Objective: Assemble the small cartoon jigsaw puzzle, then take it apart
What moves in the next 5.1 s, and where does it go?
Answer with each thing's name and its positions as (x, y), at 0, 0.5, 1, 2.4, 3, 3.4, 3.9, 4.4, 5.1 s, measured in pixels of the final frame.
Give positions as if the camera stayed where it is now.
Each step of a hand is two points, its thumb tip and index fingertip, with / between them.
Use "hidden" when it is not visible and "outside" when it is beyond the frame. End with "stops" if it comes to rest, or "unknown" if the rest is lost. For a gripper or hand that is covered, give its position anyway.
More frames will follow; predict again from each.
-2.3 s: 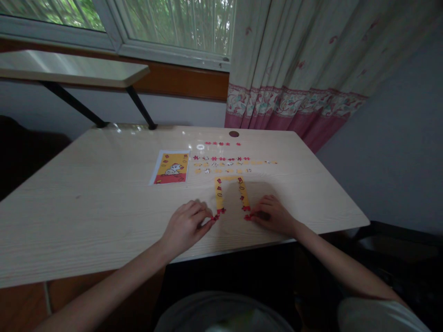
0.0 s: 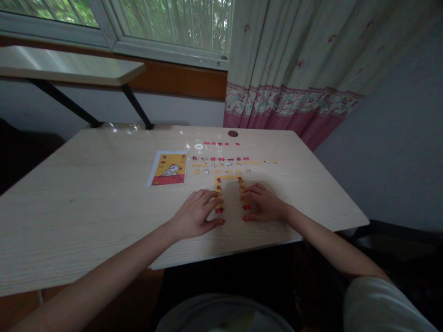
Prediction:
red edge puzzle piece: (237, 144) (237, 144) (238, 143) (230, 189) (223, 191) (224, 194) (219, 215) stops
left hand: (221, 222)/(223, 204) (216, 210)/(219, 198) (206, 194)/(207, 194) (221, 192)/(221, 195) (221, 191)/(220, 197) (220, 194)/(220, 194) (212, 213)/(216, 192) (215, 222)/(220, 193) (217, 224)/(221, 194)
right hand: (246, 220)/(241, 201) (247, 209)/(243, 196) (242, 147)/(239, 145) (232, 192)/(230, 187) (228, 197)/(225, 190) (229, 199)/(228, 197) (221, 219)/(223, 213) stops

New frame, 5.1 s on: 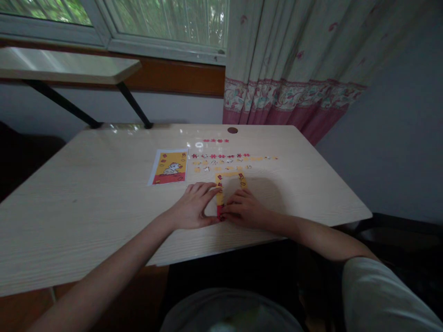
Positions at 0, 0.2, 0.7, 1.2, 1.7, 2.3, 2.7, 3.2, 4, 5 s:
red edge puzzle piece: (220, 140) (220, 140) (220, 140) (220, 140) (220, 140) (220, 140) (220, 140) (220, 140) (220, 143) (228, 175)
left hand: (219, 221)/(222, 191) (219, 221)/(222, 191) (218, 218)/(222, 191) (222, 216)/(222, 187) (221, 217)/(222, 186) (220, 215)/(222, 186) (223, 196)/(225, 186) (221, 184)/(224, 184) (217, 178)/(219, 179) (225, 180)/(224, 183)
right hand: (224, 217)/(224, 213) (225, 216)/(225, 213) (226, 217)/(224, 215) (249, 204)/(245, 190) (251, 214)/(245, 195) (250, 215)/(245, 196) (244, 174)/(243, 171) (221, 141)/(222, 139) (220, 149)/(218, 147) (230, 176)/(230, 171)

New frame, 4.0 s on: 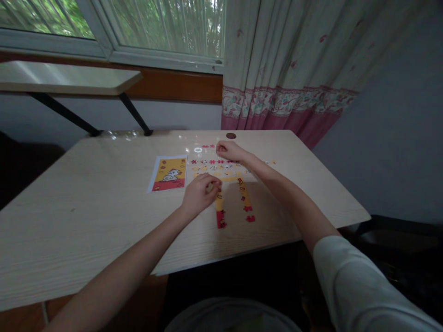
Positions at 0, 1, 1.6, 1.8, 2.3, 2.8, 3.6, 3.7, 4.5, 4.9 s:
red edge puzzle piece: (219, 148) (227, 181) (244, 193) (250, 208) (250, 213) stops
left hand: (216, 183)/(219, 184) (225, 185)/(224, 188) (235, 208)/(236, 207) (240, 230)/(246, 221) (242, 234)/(246, 223) (243, 234)/(245, 225) (243, 231)/(246, 223) (243, 231)/(246, 223) (220, 206)/(221, 188) (220, 207)/(222, 189)
right hand: (219, 154)/(216, 152) (230, 181)/(229, 176) (247, 197)/(246, 193) (254, 210)/(253, 205) (254, 216)/(251, 211) (255, 219)/(250, 215) (255, 219)/(250, 216) (255, 219)/(250, 216) (252, 218)/(248, 208) (253, 218)/(248, 208)

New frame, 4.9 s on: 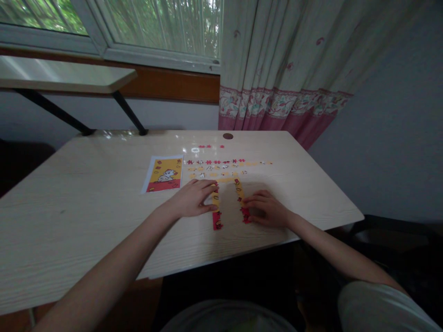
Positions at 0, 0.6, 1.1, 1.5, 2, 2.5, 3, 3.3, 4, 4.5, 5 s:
red edge puzzle piece: (208, 147) (208, 147) (208, 147) (208, 147) (213, 148) (217, 165) (229, 196) (227, 196) (230, 190) (229, 193) (224, 226)
left hand: (216, 208)/(218, 189) (216, 210)/(218, 187) (216, 203)/(217, 187) (216, 201)/(217, 188) (216, 201)/(216, 190) (212, 182)/(213, 183) (226, 198)/(225, 201) (225, 196)/(224, 199) (225, 196)/(227, 189) (224, 197)/(225, 188) (215, 220)/(216, 186)
right hand: (249, 219)/(244, 209) (250, 217)/(246, 208) (244, 186)/(242, 184) (220, 148)/(218, 148) (214, 151)/(214, 150) (219, 167)/(218, 166) (229, 196)/(232, 195) (229, 196)/(231, 194) (233, 194)/(233, 190) (233, 197)/(233, 192) (228, 231)/(228, 224)

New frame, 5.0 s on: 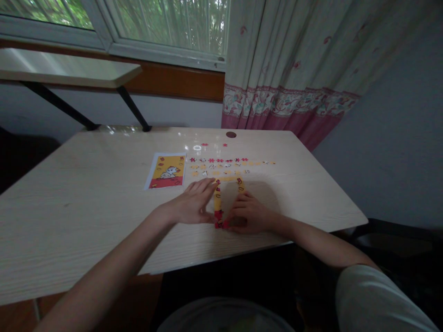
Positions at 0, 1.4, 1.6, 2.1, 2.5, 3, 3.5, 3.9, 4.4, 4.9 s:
red edge puzzle piece: (225, 145) (225, 145) (225, 145) (226, 146) (230, 146) (229, 184) (232, 196) (241, 218) stops
left hand: (216, 218)/(218, 184) (218, 223)/(221, 188) (217, 220)/(219, 185) (218, 218)/(217, 185) (218, 217)/(219, 184) (223, 190)/(223, 186) (228, 200)/(229, 196) (236, 220)/(236, 219) (237, 224)/(237, 222) (239, 222)/(239, 221)
right hand: (229, 230)/(230, 222) (230, 213)/(230, 210) (235, 180)/(234, 180) (226, 147)/(225, 145) (229, 151)/(228, 150) (227, 187)/(231, 179) (240, 188)/(241, 186) (251, 216)/(248, 210) (251, 224)/(245, 221) (249, 225)/(244, 223)

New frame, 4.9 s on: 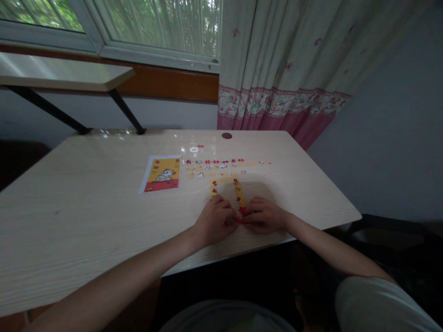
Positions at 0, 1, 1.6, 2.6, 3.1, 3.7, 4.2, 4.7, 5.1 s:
red edge puzzle piece: (201, 147) (201, 147) (201, 146) (227, 201) (231, 207) (233, 223) stops
left hand: (236, 223)/(237, 222) (202, 162)/(205, 164) (197, 147)/(199, 146) (226, 205)/(225, 204) (224, 207)/(226, 206) (214, 233)/(223, 228) (216, 232)/(228, 227) (216, 232)/(226, 227) (220, 233)/(227, 227)
right hand: (247, 226)/(242, 223) (251, 204)/(248, 205) (251, 204)/(249, 205) (238, 203)/(237, 201) (239, 208)/(238, 208) (239, 223)/(241, 222) (240, 224)/(240, 223) stops

